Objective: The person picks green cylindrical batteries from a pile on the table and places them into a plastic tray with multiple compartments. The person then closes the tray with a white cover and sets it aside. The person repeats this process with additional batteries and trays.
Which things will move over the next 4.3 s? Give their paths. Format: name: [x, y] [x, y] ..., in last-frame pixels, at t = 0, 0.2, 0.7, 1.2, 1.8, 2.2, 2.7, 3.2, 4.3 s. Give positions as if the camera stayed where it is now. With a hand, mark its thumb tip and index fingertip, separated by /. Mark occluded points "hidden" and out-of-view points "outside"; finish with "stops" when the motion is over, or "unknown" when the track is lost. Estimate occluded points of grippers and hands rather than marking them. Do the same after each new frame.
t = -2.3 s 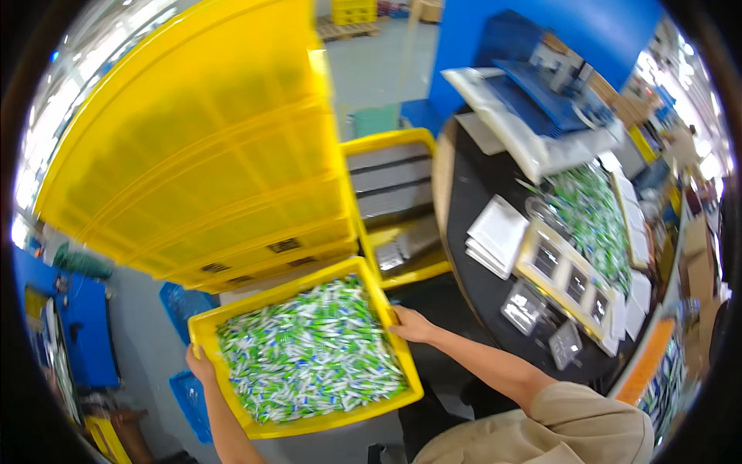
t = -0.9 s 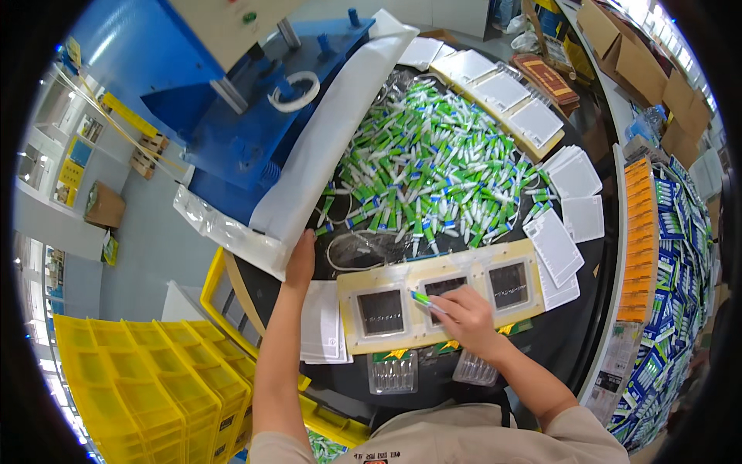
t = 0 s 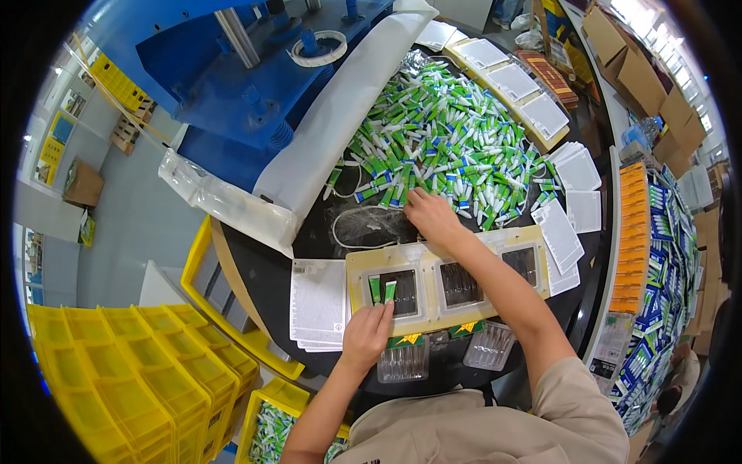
green and white tube: [410, 193] [418, 236] [395, 286] [396, 293] stops
green and white tube: hidden hidden hidden [423, 209] [404, 286] stops
green and white tube: hidden hidden hidden hidden [369, 197] [380, 302] [408, 285] [405, 279] [405, 291]
green and white tube: hidden hidden hidden hidden hidden [444, 211] [468, 275] [457, 284] [455, 285]
left hand: [384, 320]/[392, 302] [387, 320]/[389, 299] [394, 320]/[386, 297] [382, 236]/[376, 223] [369, 206]/[364, 197] [377, 305]/[380, 296] [412, 314]/[421, 300] [414, 311]/[413, 297] [417, 228]/[425, 218]
right hand: [420, 215]/[410, 207] [431, 255]/[422, 242] [408, 317]/[399, 304] [423, 207]/[431, 202] [409, 307]/[403, 294] [441, 214]/[447, 212] [467, 283]/[468, 271] [454, 299]/[453, 284] [470, 303]/[468, 287]

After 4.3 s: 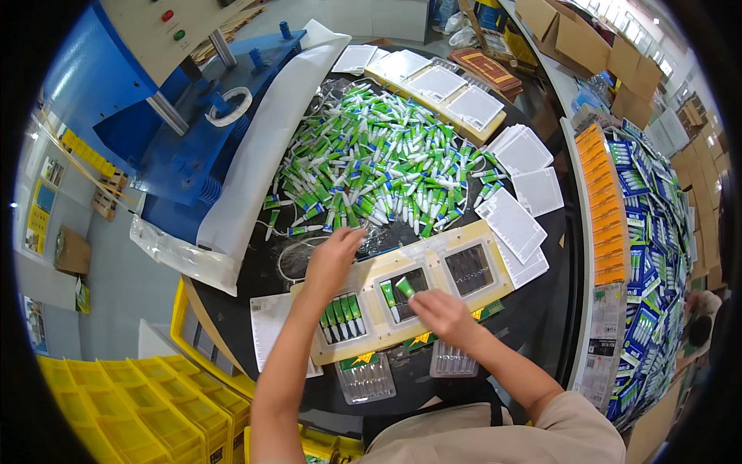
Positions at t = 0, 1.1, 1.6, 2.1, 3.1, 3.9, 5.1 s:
green and white tube: [362, 231] [402, 284] [407, 295] stops
green and white tube: hidden [408, 201] [413, 254] [415, 288] stops
green and white tube: hidden hidden hidden hidden [423, 277] [417, 286] [409, 290]
green and white tube: hidden hidden hidden hidden [376, 210] [372, 301] [459, 266]
left hand: [355, 250]/[361, 239] [424, 320]/[410, 301] [335, 242]/[327, 235] [340, 225]/[328, 220] [375, 225]/[374, 219] [360, 309]/[359, 300] [454, 297]/[454, 282]
right hand: [422, 313]/[414, 299] [398, 226]/[407, 218] [422, 267]/[418, 256] [413, 295]/[417, 282] [430, 290]/[431, 279] [421, 317]/[416, 298] [463, 281]/[464, 270]

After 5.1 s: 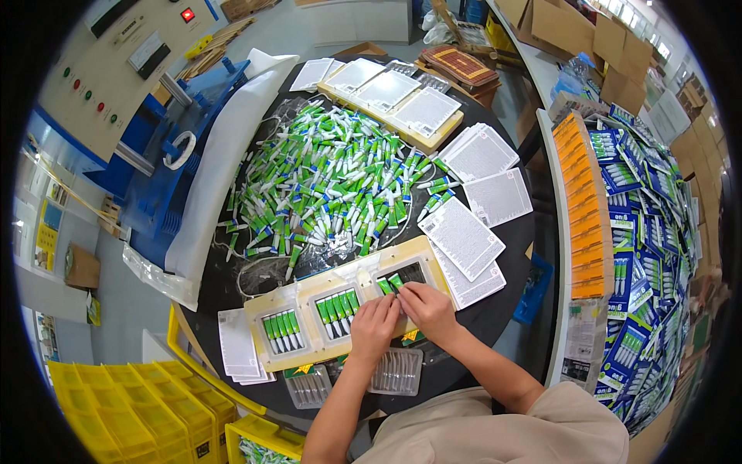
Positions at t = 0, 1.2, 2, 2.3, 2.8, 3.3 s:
green and white tube: hidden [436, 257] [414, 284] stops
green and white tube: hidden [414, 224] [412, 229] [411, 221] [416, 274] [420, 282]
left hand: [398, 314]/[396, 299] [404, 297]/[416, 284] [397, 292]/[390, 275] [401, 297]/[394, 279] [405, 351]/[398, 329] [424, 310]/[412, 275]
right hand: [404, 299]/[404, 289] [438, 270]/[433, 254] [419, 233]/[413, 228] [420, 228]/[424, 221] [415, 288]/[417, 278] [442, 283]/[434, 259]

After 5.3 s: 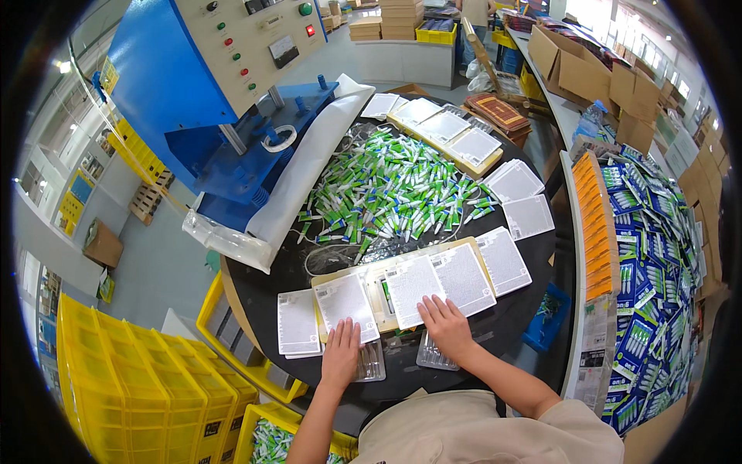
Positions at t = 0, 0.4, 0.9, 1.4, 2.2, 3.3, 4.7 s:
round black turntable: [383, 230] [383, 230] [383, 230] [383, 230] [383, 230] [387, 234] [394, 240]
white backing card: [345, 309] [349, 308] [422, 114] stops
white backing card: [415, 291] [406, 298] [396, 299] [448, 130] stops
white backing card: [463, 281] [463, 281] [455, 282] [478, 150] stops
white-backed blister pack: [474, 147] [474, 147] [474, 147] [474, 147] [474, 147] [474, 147] [424, 282]
white-backed blister pack: [443, 126] [443, 126] [443, 126] [443, 126] hidden [464, 265] hidden
white-backed blister pack: [415, 113] [415, 113] [415, 113] [415, 113] hidden [480, 277] hidden
left hand: [362, 347]/[356, 326] [359, 349]/[355, 325] [416, 340]/[418, 313] [359, 322]/[349, 300] [318, 415]/[335, 409] [241, 350]/[267, 341] [479, 312]/[491, 302]
right hand: [431, 320]/[422, 303] [412, 335]/[410, 313] [439, 295]/[445, 267] [512, 245]/[521, 234] [485, 368]/[481, 371] [465, 310]/[469, 290] [500, 340]/[490, 330]

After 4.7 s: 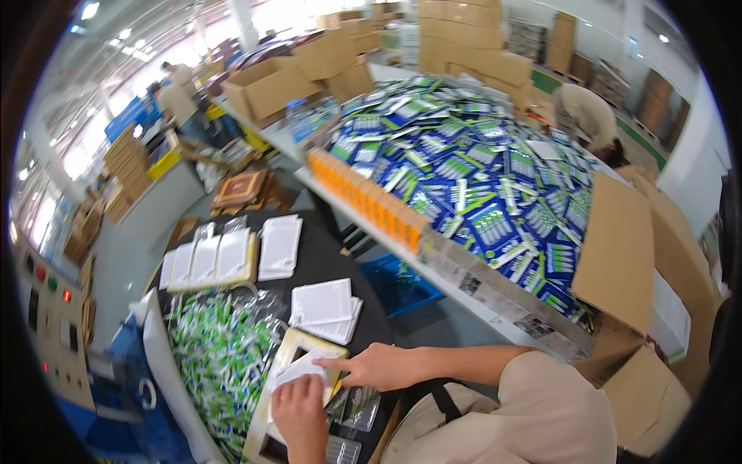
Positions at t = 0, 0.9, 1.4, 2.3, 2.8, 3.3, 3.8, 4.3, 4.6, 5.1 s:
clear plastic blister tray: [341, 451] [339, 448] [335, 453] [278, 447] stops
clear plastic blister tray: [357, 407] [352, 410] [350, 412] [292, 412] [288, 415] [288, 412] [291, 411] [278, 418] stops
clear plastic blister tray: hidden hidden hidden [376, 414] [365, 414] [311, 366] [312, 365] [305, 368] stops
green and white tube: hidden hidden hidden hidden hidden hidden hidden [241, 386] [270, 445] [273, 452]
green and white tube: hidden hidden hidden hidden hidden hidden hidden hidden [242, 430] outside
left hand: [318, 391]/[316, 378] [368, 456]/[357, 454] [357, 460]/[356, 461] [307, 449]/[293, 448] [390, 423]/[379, 418] [332, 413]/[303, 407] [342, 395]/[306, 401] [241, 432]/[241, 438] [249, 426]/[246, 433] outside
right hand: [366, 380]/[351, 383] [391, 414]/[377, 407] [378, 408]/[380, 406] [315, 409]/[316, 409] [313, 415]/[309, 409] [330, 370]/[326, 368] [328, 379]/[309, 365] [247, 389]/[244, 383] [284, 445]/[274, 444] [245, 425]/[251, 417]

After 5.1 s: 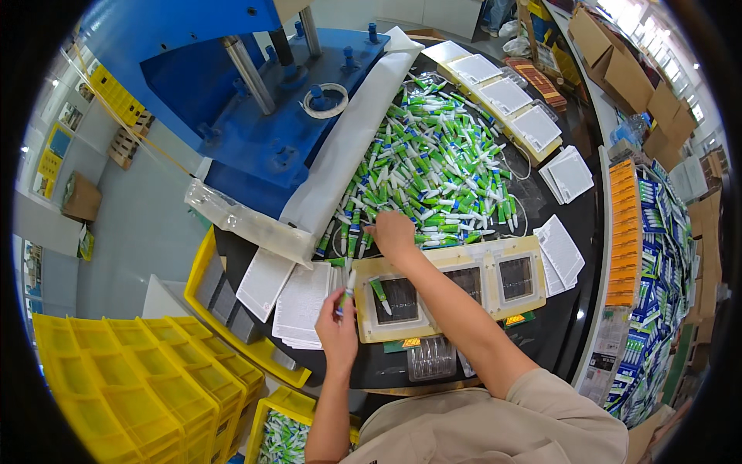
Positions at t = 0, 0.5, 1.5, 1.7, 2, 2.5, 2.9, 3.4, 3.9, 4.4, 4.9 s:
green and white tube: [369, 235] [388, 292] [396, 298] stops
green and white tube: [347, 292] [348, 312] [364, 317] [367, 316] [376, 298] [385, 297] stops
green and white tube: hidden hidden hidden hidden [396, 241] [424, 264] [443, 296] [434, 300] [408, 287] [411, 297] [411, 297]
left hand: [349, 297]/[344, 287] [353, 314]/[353, 304] [360, 323]/[356, 314] [368, 318]/[360, 307] [381, 308]/[377, 299] [393, 311]/[377, 293] [397, 308]/[395, 294] [408, 306]/[400, 300] [400, 318]/[400, 300] [398, 313]/[398, 296] [382, 224]/[394, 214]
right hand: [366, 231]/[381, 232] [407, 309]/[395, 294] [400, 309]/[398, 296] [407, 263]/[406, 255] [414, 243]/[411, 240] [440, 269]/[441, 265] [443, 305]/[439, 292] [436, 311]/[441, 300] [405, 302]/[412, 285] [419, 288]/[421, 273] [448, 242]/[451, 237]

